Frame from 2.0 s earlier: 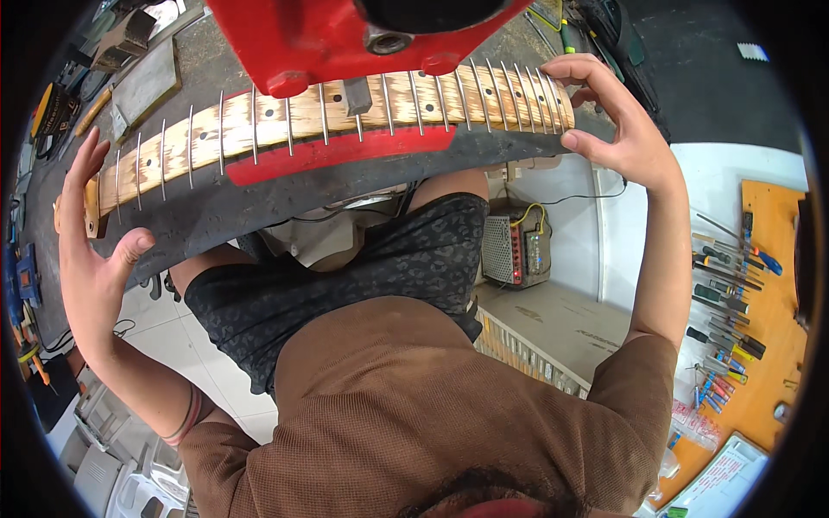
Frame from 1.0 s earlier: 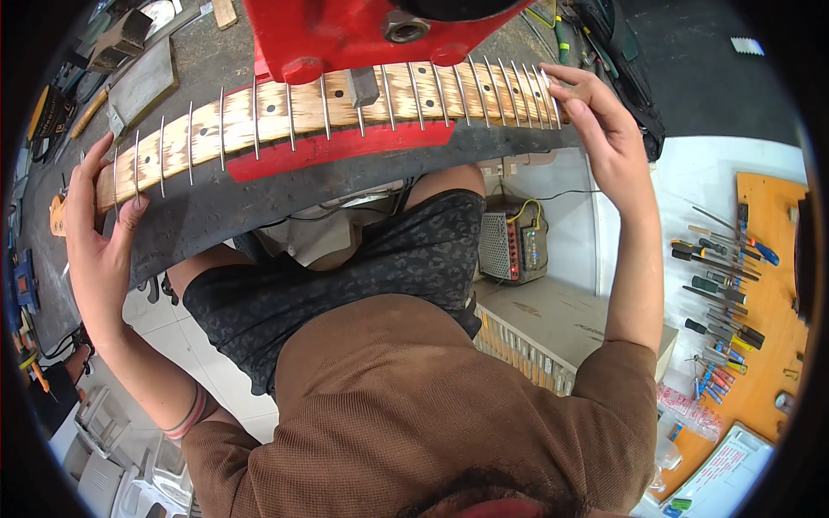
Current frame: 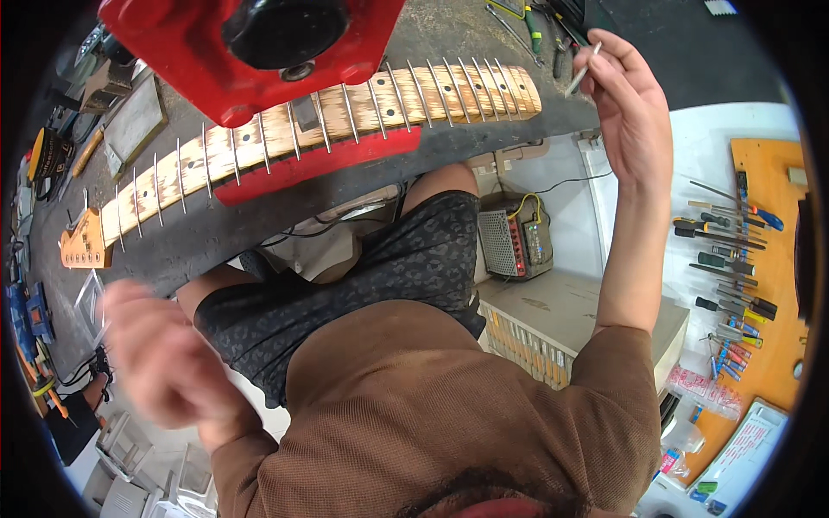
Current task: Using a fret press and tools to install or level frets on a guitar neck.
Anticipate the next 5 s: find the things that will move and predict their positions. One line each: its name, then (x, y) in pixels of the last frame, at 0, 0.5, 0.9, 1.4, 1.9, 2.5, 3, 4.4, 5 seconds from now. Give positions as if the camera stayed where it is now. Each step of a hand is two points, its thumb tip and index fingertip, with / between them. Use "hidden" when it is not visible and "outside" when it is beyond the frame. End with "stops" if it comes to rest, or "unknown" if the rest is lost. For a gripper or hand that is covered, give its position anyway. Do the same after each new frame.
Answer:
maple guitar neck: (282, 129) (282, 129) (282, 129) (282, 129) (295, 133) (290, 119) (289, 117) (266, 122) (261, 123)
piece of fret wire: (583, 70) (573, 182) (579, 176) (535, 91) (523, 90) (524, 89) (521, 90) (525, 96) (520, 100)
left hand: (189, 358)/(179, 326) (569, 180)/(588, 195) (572, 169)/(597, 195) (151, 237)/(136, 193) (179, 234)/(126, 156) (161, 203)/(148, 150) (165, 201)/(146, 139) (487, 131)/(534, 97) (484, 115)/(532, 85)
right hand: (601, 55)/(589, 29) (585, 192)/(573, 121) (564, 229)/(579, 124) (544, 127)/(529, 58) (533, 128)/(513, 63) (530, 128)/(511, 61) (527, 126)/(509, 61) (515, 120)/(494, 63) (518, 89)/(488, 67)

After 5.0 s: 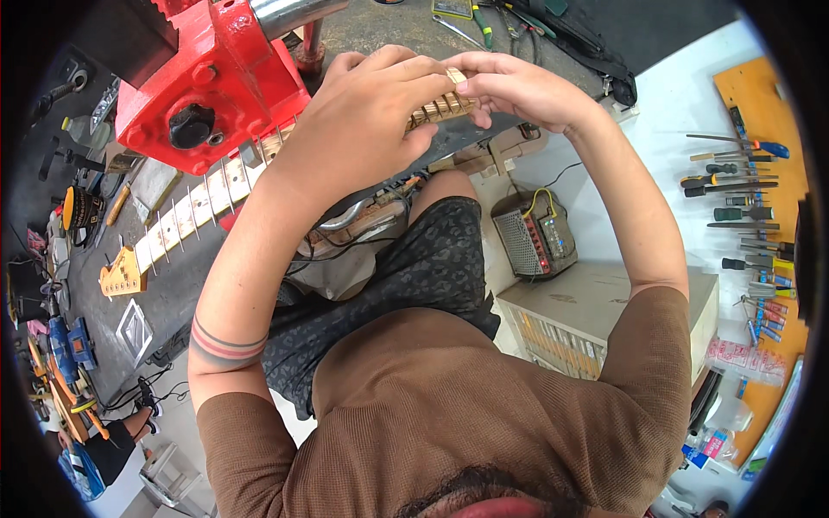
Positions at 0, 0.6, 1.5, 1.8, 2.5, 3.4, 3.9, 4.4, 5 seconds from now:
piece of fret wire: hidden hidden hidden hidden hidden (352, 232) (434, 206) (474, 84) (472, 88)
small clear plastic bag: (133, 332) (133, 332) (133, 332) (133, 332) (146, 308) (127, 336) stops
left hand: (425, 120)/(456, 79) (425, 122)/(454, 81) (380, 224)/(418, 191) (111, 345)/(99, 347) (133, 322)/(131, 322) (338, 233)/(357, 221) (420, 200)/(438, 202) (136, 256)/(132, 240) (132, 275)/(126, 260)
right hand: (456, 87)/(433, 75) (457, 87)/(428, 81) (463, 83)/(433, 75) (476, 58)/(445, 66) (577, 79)/(571, 52) (384, 296)/(340, 199) (443, 247)/(424, 156) (489, 114)/(464, 60) (486, 119)/(458, 62)

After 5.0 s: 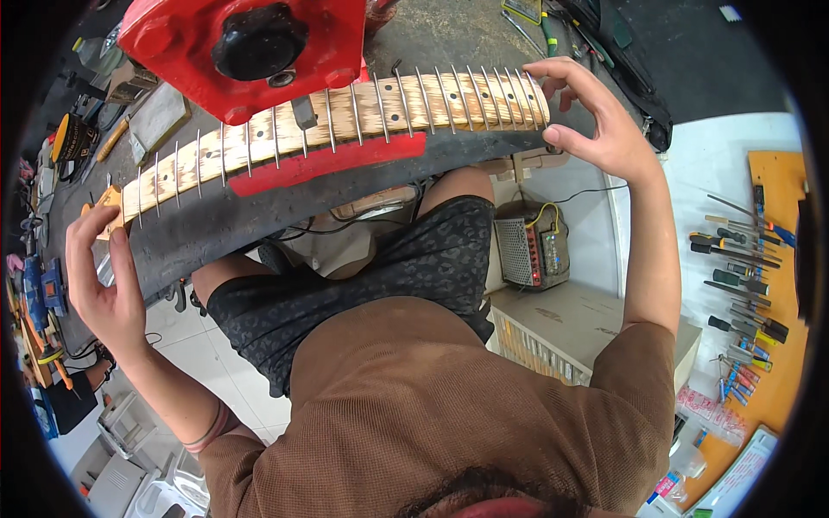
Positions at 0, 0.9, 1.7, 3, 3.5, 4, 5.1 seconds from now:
maple guitar neck: (298, 127) (300, 126) (293, 125) (299, 124) (296, 123) (290, 125) (290, 101)
left hand: (114, 227)/(110, 209) (159, 215)/(132, 176) (147, 205)/(133, 173) (146, 203)/(135, 173) (151, 203)/(137, 175) (155, 206)/(137, 175) (206, 303)/(195, 268)
right hand: (547, 134)/(529, 67) (553, 131)/(532, 72) (548, 114)/(544, 102) (540, 90)/(508, 76) (541, 86)/(508, 69) (533, 76)/(502, 65) (575, 216)/(558, 199)

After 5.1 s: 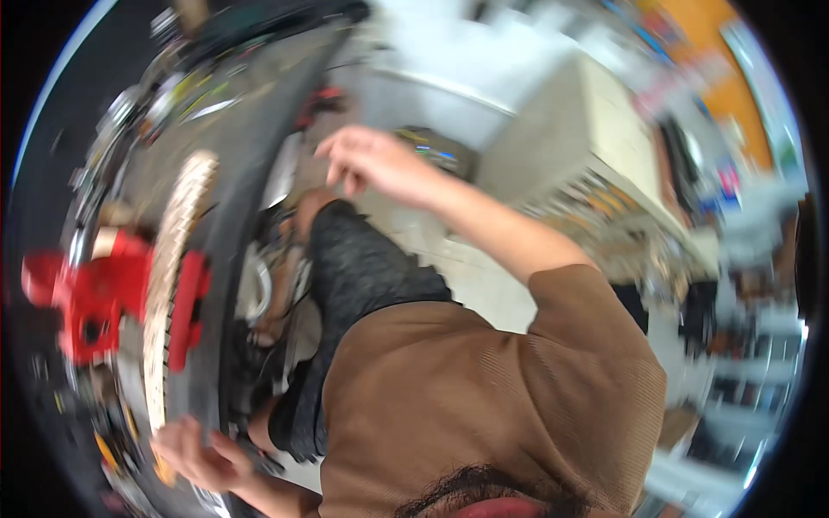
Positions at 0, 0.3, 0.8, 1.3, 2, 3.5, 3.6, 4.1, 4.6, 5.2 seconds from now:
maple guitar neck: (162, 291) (162, 291) (162, 291) (162, 291) (162, 291) (168, 336) (170, 334) (167, 346) (166, 341) (177, 332)
small clear plastic bag: (210, 497) (210, 497) (210, 497) (210, 497) (210, 497) (210, 497) (209, 491) (174, 489) (157, 487) (157, 487)
left hand: (205, 427)/(182, 414) (365, 272)/(367, 263) (427, 263)/(423, 256) (422, 267)/(418, 257) (176, 361)/(125, 325) (222, 468)/(211, 466) (224, 485)/(216, 482) (186, 494)/(181, 493) (197, 371)/(141, 315) (192, 392)/(156, 327)
right hand: (333, 150)/(321, 154) (650, 232)/(657, 222) (673, 283)/(686, 270) (699, 256)/(703, 258) (252, 119)/(239, 113) (201, 148)/(210, 174) (203, 149)/(212, 175) (196, 158)/(203, 185) (191, 164)/(201, 192) (163, 135)/(172, 154)

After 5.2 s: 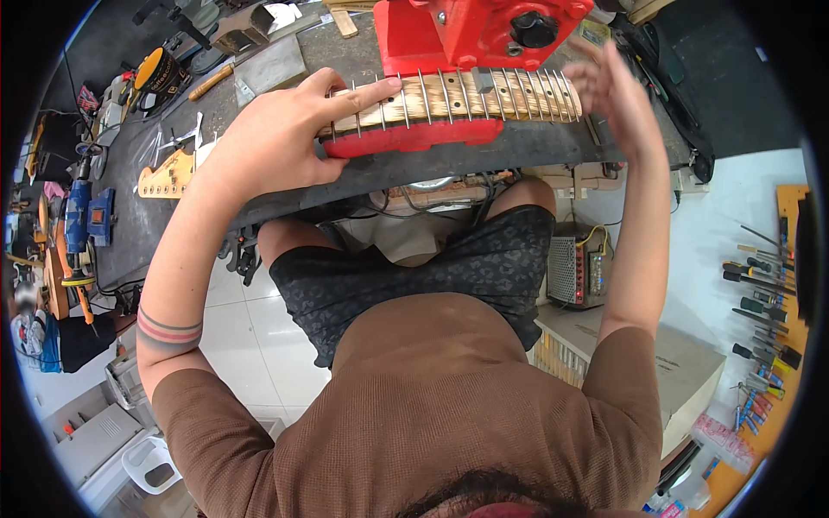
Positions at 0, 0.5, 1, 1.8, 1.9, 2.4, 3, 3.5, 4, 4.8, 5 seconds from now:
maple guitar neck: (376, 106) (380, 110) (366, 114) (364, 118) (366, 115) (355, 119) (352, 121) (351, 121) (348, 118) (360, 112) (351, 114)
fret press lever: hidden hidden (728, 38) (586, 145) (581, 143) (697, 165) (611, 168) (582, 150) hidden hidden hidden
small flat shim block: (592, 129) (592, 129) (592, 129) (592, 129) (592, 129) (592, 129) (592, 129) (592, 129) (592, 129) (571, 136) (531, 144)
left hand: (320, 155)/(396, 83) (326, 154)/(404, 86) (338, 148)/(415, 86) (345, 148)/(421, 86) (346, 147)/(422, 86) (330, 153)/(402, 90) (326, 155)/(396, 92) (326, 155)/(397, 93) (322, 156)/(396, 92) (321, 161)/(384, 87) (315, 162)/(378, 89)
right hand: (595, 39)/(561, 42) outside unknown

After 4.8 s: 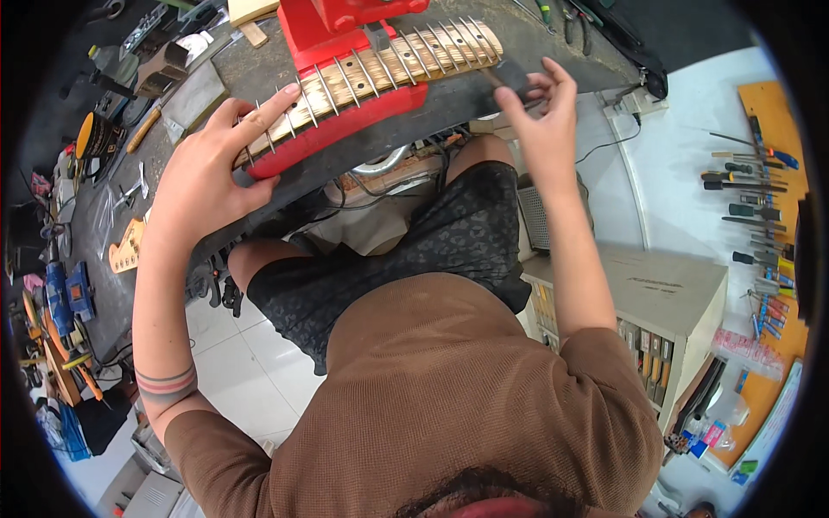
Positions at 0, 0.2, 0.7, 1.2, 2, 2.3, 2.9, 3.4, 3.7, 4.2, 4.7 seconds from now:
maple guitar neck: (285, 117) (278, 121) (269, 123) (265, 127) (261, 127) (253, 131) (258, 129) (270, 122) (274, 121) stops
small flat shim block: (505, 80) (461, 98) (425, 97) stops
red neck support block: (337, 128) (334, 132) (316, 136) (296, 146) stops
left hand: (257, 176)/(296, 85) (252, 179)/(291, 89) (239, 185)/(279, 95) (241, 185)/(277, 94) (227, 201)/(248, 87) (219, 207)/(238, 88) (267, 170)/(317, 66) (271, 162)/(331, 67) (275, 160)/(337, 64) stops
right hand: (496, 89)/(545, 56) (429, 106)/(506, 46) (407, 114)/(493, 42) (491, 42)/(464, 31) (473, 33)/(448, 43) (463, 38)/(439, 46) (463, 39)/(437, 47) (468, 39)/(439, 55) (475, 38)/(443, 51) (499, 53)/(474, 6) (409, 97)/(471, 43)

